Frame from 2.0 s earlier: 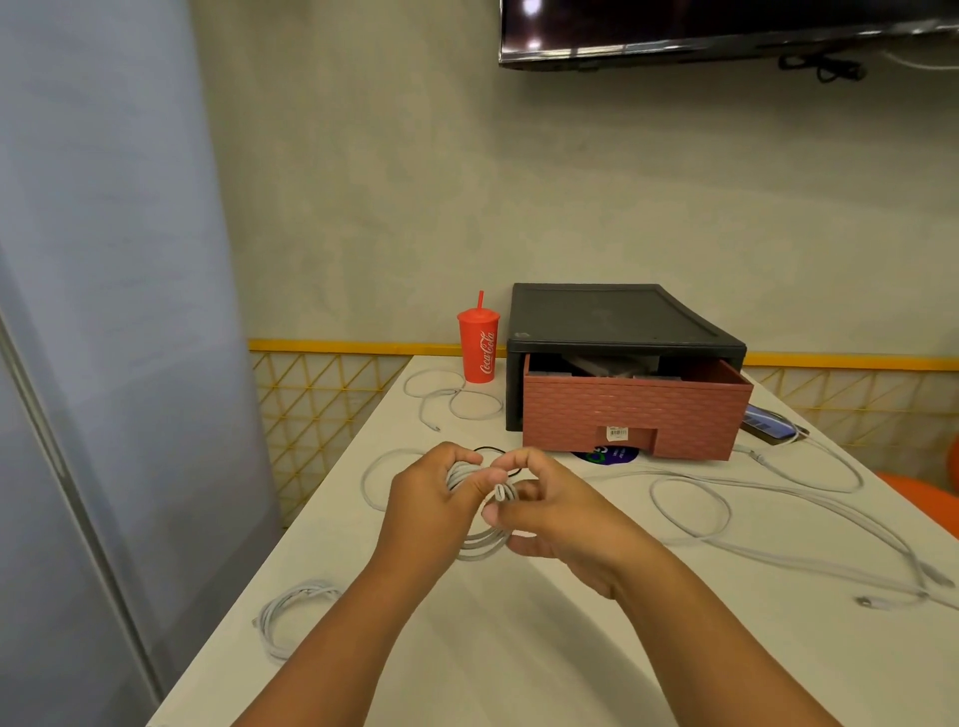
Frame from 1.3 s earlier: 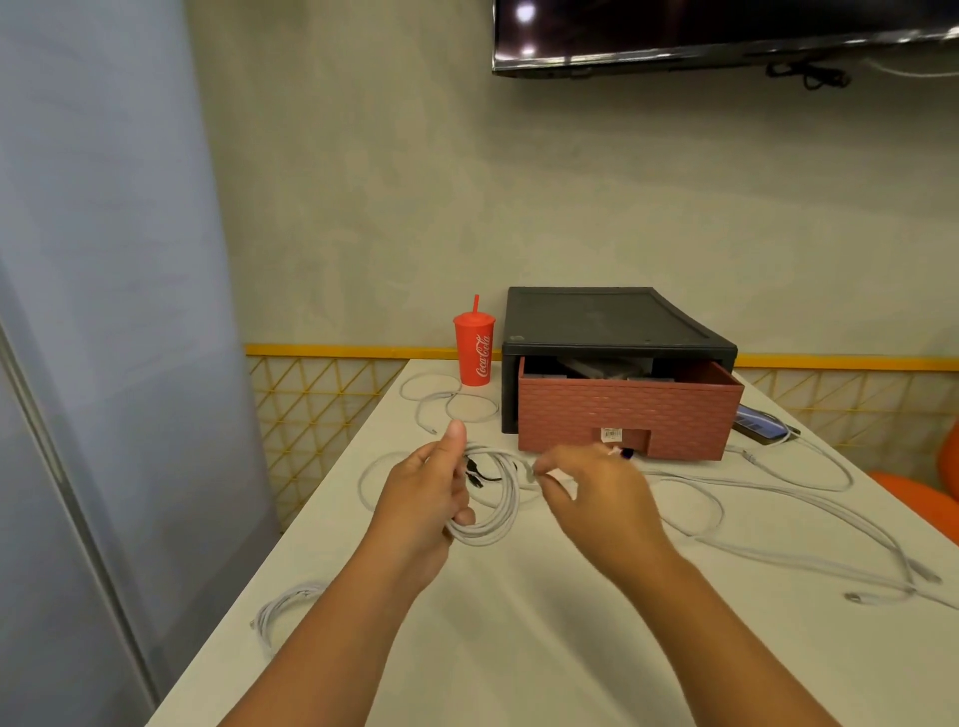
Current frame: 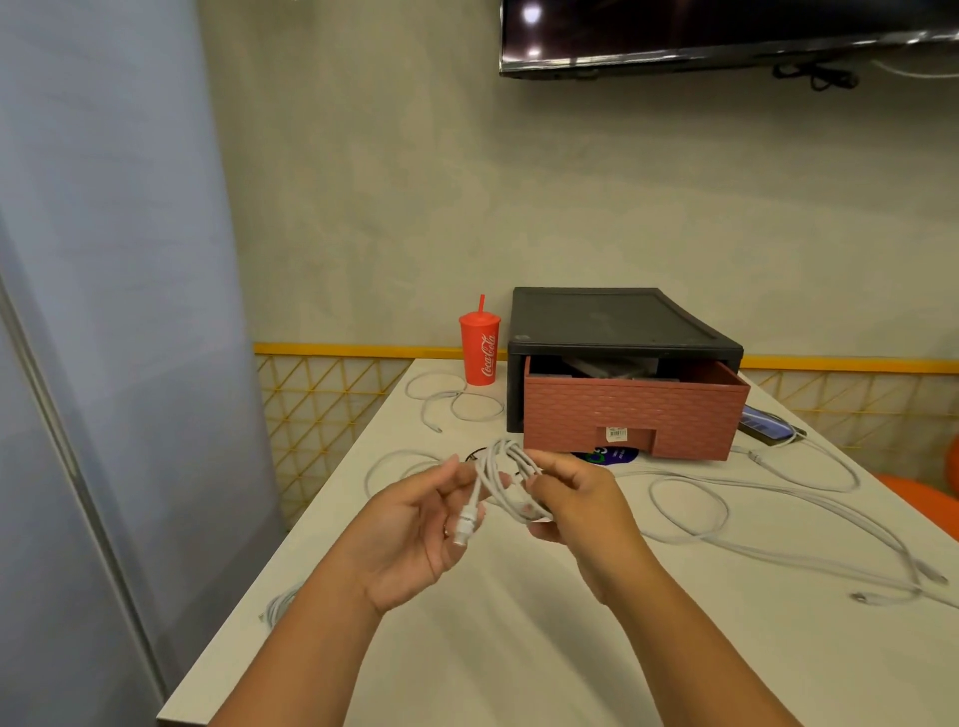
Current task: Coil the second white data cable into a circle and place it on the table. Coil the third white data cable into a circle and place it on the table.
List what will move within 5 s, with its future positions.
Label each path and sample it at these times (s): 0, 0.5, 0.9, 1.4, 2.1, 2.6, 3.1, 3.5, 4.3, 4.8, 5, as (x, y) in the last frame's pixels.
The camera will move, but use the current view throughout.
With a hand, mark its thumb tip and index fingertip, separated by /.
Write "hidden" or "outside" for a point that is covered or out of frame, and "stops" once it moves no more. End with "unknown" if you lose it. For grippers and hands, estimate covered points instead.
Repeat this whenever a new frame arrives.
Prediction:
white data cable: (506, 483) (510, 476) (499, 467) (477, 475) (442, 508) (416, 523) (400, 596) (402, 623) (420, 623) stops
white data cable: (659, 474) (659, 474) (659, 474) (659, 474) (659, 474) (659, 474) (659, 474) (659, 474) (659, 474) (628, 461) (632, 458)
left hand: (478, 455)/(500, 471) (511, 473)/(512, 472) (494, 458)/(495, 456) (470, 459)/(478, 473) (415, 509)/(422, 496) (375, 517)/(391, 517) (371, 576)/(372, 563) (364, 594)/(370, 621) (443, 524)/(436, 500) (462, 518)/(461, 544) (455, 506)/(456, 498)
right hand: (528, 480)/(503, 449) (519, 470)/(498, 452) (515, 465)/(499, 436) (494, 471)/(482, 459) (462, 513)/(461, 484) (442, 527)/(441, 500) (396, 650)/(415, 558) (389, 670)/(426, 627) (525, 565)/(541, 526) stops

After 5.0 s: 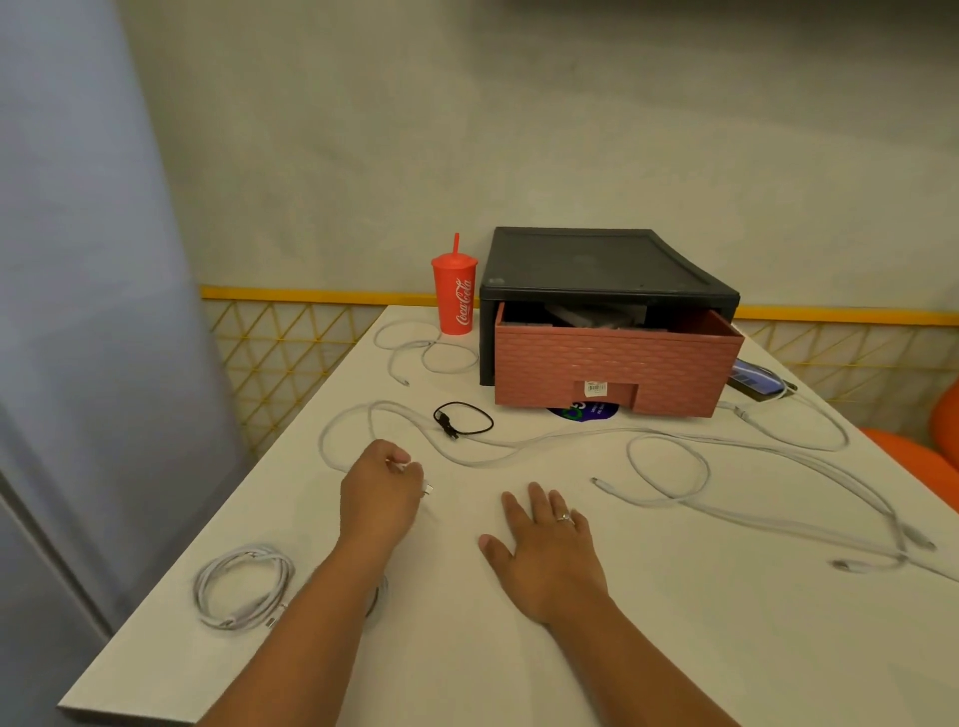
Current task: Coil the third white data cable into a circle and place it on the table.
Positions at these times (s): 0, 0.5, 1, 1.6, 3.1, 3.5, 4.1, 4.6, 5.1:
white data cable: (592, 432) (548, 497) (541, 502) (413, 580) (399, 522) (438, 508) (318, 429) (338, 423) (323, 404)
white data cable: (727, 514) (727, 514) (727, 514) (727, 514) (727, 514) (727, 514) (727, 514) (769, 521) (770, 505)
left hand: (409, 468)/(409, 460) (402, 464)/(418, 415) (408, 425)/(411, 372) (384, 391)/(407, 335) (428, 410)/(452, 381) (455, 431)/(483, 471) (313, 382)/(316, 410) (329, 400)/(362, 389) (298, 394)/(310, 369)
right hand: (487, 530)/(508, 485) (505, 522)/(521, 470) (561, 443)/(592, 411) (467, 500)/(469, 519) (454, 490)/(443, 495) (475, 433)/(473, 431) (559, 426)/(545, 430) (585, 369)/(555, 370) (606, 444)/(609, 459)

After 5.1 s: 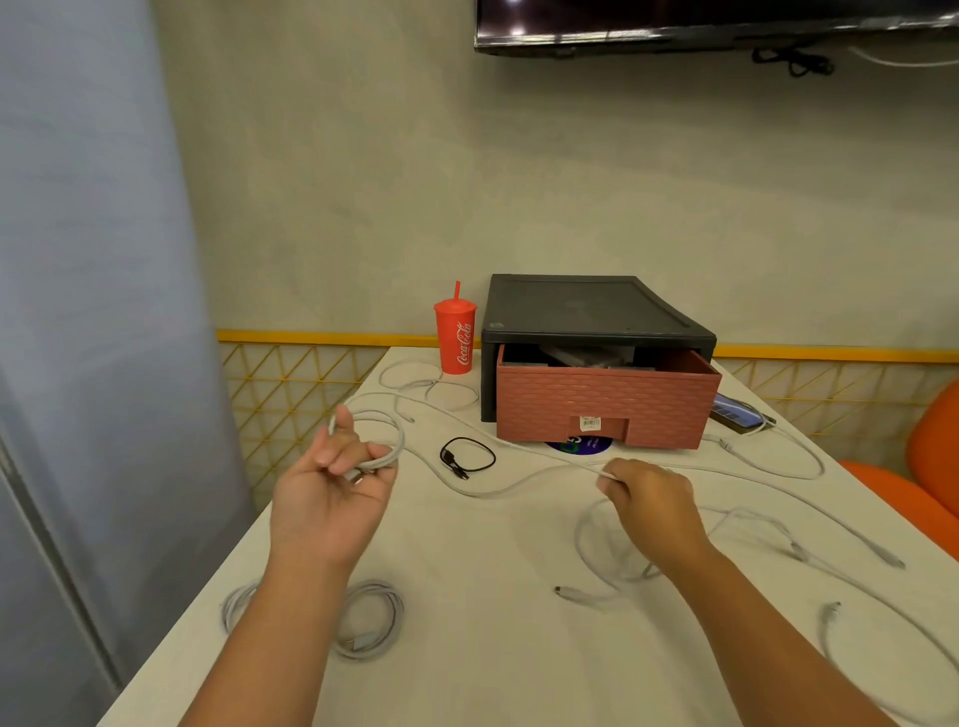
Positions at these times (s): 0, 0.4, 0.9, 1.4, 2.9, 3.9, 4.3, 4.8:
white data cable: (382, 432) (350, 415) (334, 387) (384, 410) (435, 493) (370, 457) (452, 495) (481, 521)
white data cable: (749, 525) (758, 559) stops
left hand: (340, 427)/(346, 406) (302, 410)/(314, 392) (286, 378)/(296, 365) (359, 383)/(386, 380) (430, 469)/(453, 509) (334, 407)/(373, 403) (456, 465)/(472, 454) (479, 467)/(475, 511)
right hand: (602, 473)/(605, 487) (692, 530)/(679, 487) (682, 533)/(677, 530) (634, 483)/(628, 487) (710, 317)/(712, 311) (528, 586)/(510, 615) (512, 523)/(494, 550) (528, 445)/(531, 451)

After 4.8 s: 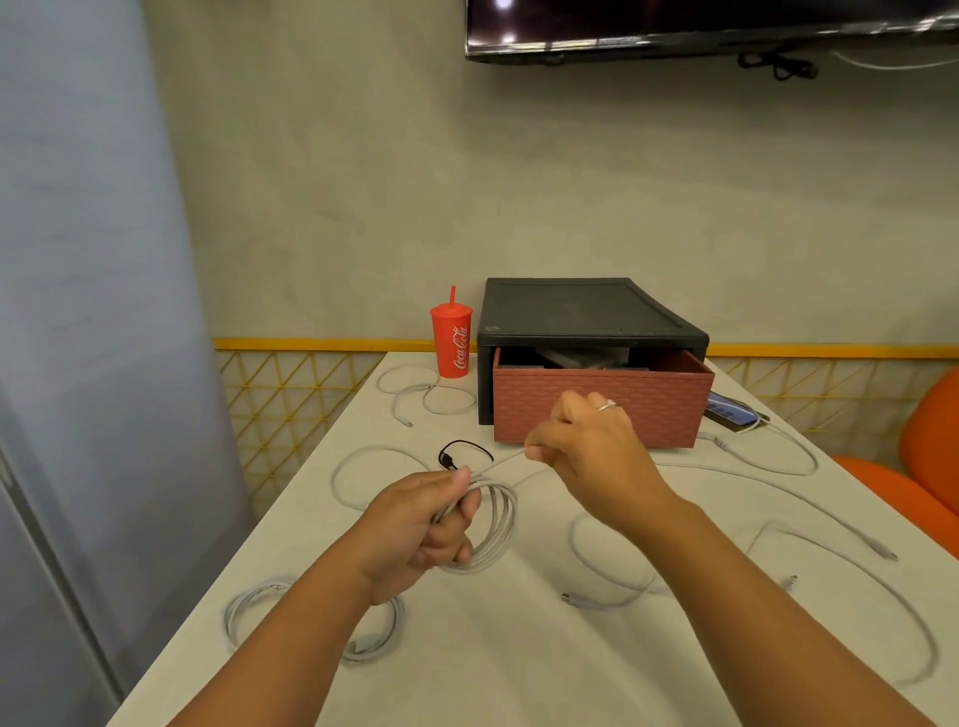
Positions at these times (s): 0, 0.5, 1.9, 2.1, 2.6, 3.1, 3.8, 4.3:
white data cable: (479, 522) (480, 496) (467, 518) (467, 517) (478, 485) (483, 492) (453, 547) (344, 526)
left hand: (476, 468)/(473, 512) (448, 438)/(469, 485) (476, 484)/(455, 510) (467, 466)/(450, 510) (453, 435)/(459, 492) (466, 453)/(442, 511) (420, 525)/(425, 515) (325, 530)/(329, 489)
right hand: (525, 446)/(528, 452) (481, 475)/(466, 476) (551, 428)/(539, 428) (567, 453)/(560, 452) (505, 492)/(487, 485) (481, 495)/(489, 492) (481, 535)/(472, 520) (365, 563)/(357, 526)

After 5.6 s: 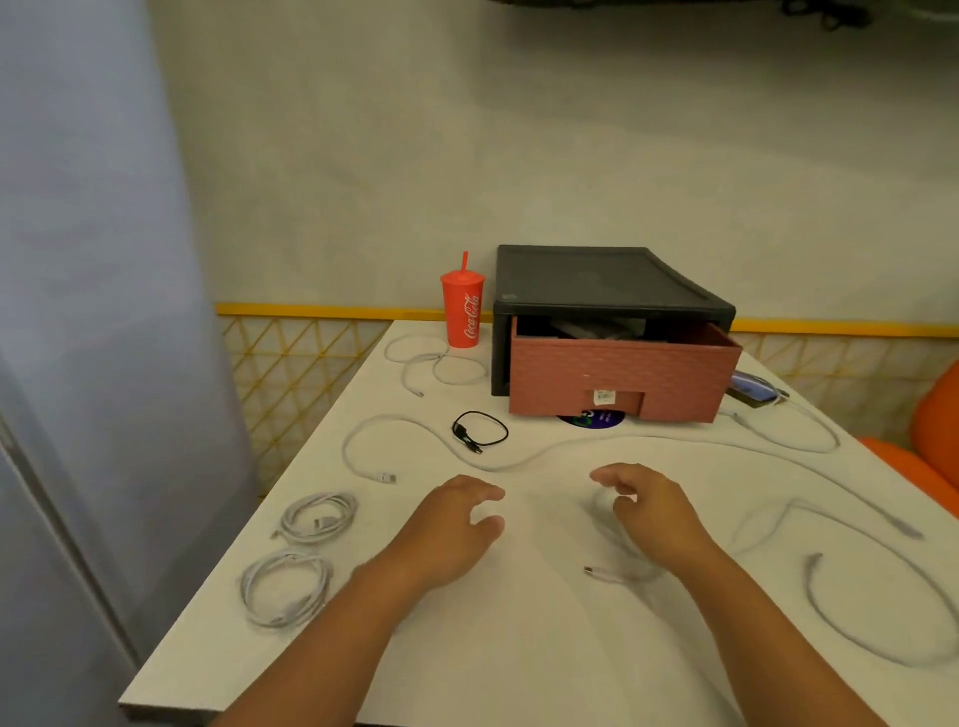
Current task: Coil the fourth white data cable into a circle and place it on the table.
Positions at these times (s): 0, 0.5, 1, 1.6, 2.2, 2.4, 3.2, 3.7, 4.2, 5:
white data cable: (764, 537) (768, 543) (743, 535) (573, 503) (552, 480) (529, 445) (544, 488) (468, 418) (453, 442) (505, 460)
left hand: (500, 508)/(505, 482) (629, 579)/(622, 546) (557, 495)/(573, 506) (514, 485)/(557, 487) (522, 453)/(515, 481) (462, 409)/(488, 405) (528, 464)/(546, 495) (430, 408)/(415, 422) (415, 373)/(439, 394) (475, 413)/(475, 450)
right hand: (622, 498)/(587, 476) (660, 558)/(619, 535) (631, 541)/(626, 479) (589, 436)/(579, 452) (634, 401)/(625, 412) (573, 474)/(567, 474) (553, 455)/(558, 462) (617, 444)/(608, 452) (497, 557)/(487, 586) (548, 434)/(528, 446)

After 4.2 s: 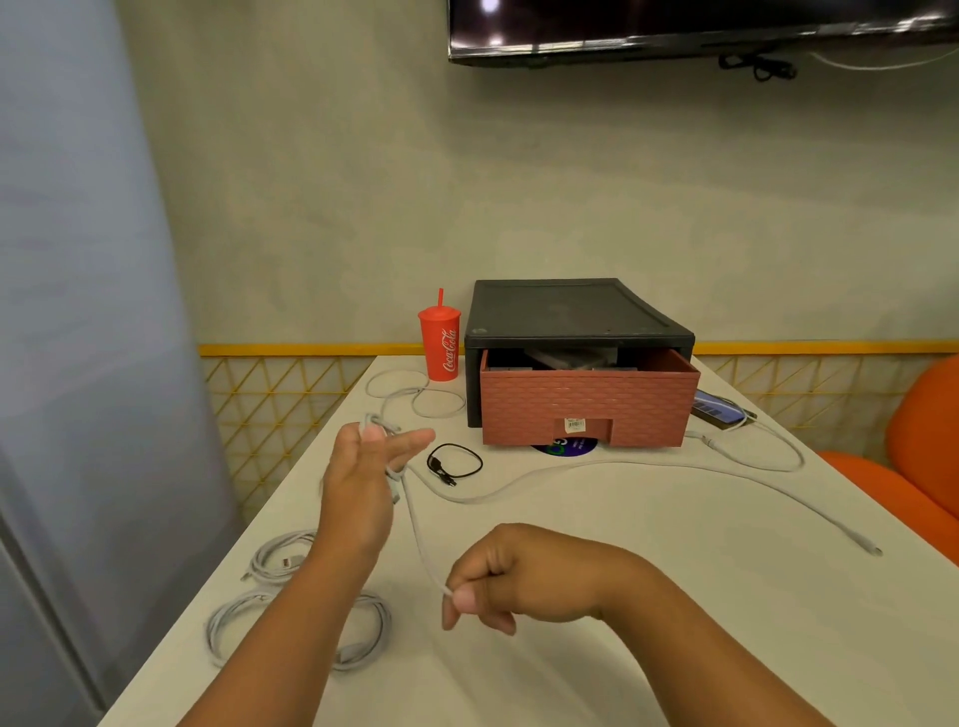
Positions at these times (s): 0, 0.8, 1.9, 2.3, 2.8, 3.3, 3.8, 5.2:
white data cable: (402, 477) (456, 491) (400, 421) (389, 451) (454, 499) (440, 503) (478, 486) (436, 521)
left hand: (370, 412)/(394, 430) (429, 447)/(427, 483) (355, 393)/(366, 405) (376, 395)/(392, 405) (453, 471)/(445, 504) (422, 443)/(434, 487) (446, 443)/(460, 489) (389, 476)/(410, 510)
right hand: (447, 588)/(438, 617) (497, 465)/(477, 477) (521, 489)/(511, 472) (454, 551)/(434, 556) (496, 476)/(478, 445) (540, 459)/(540, 462) (490, 476)/(500, 457) (540, 541)/(515, 562)

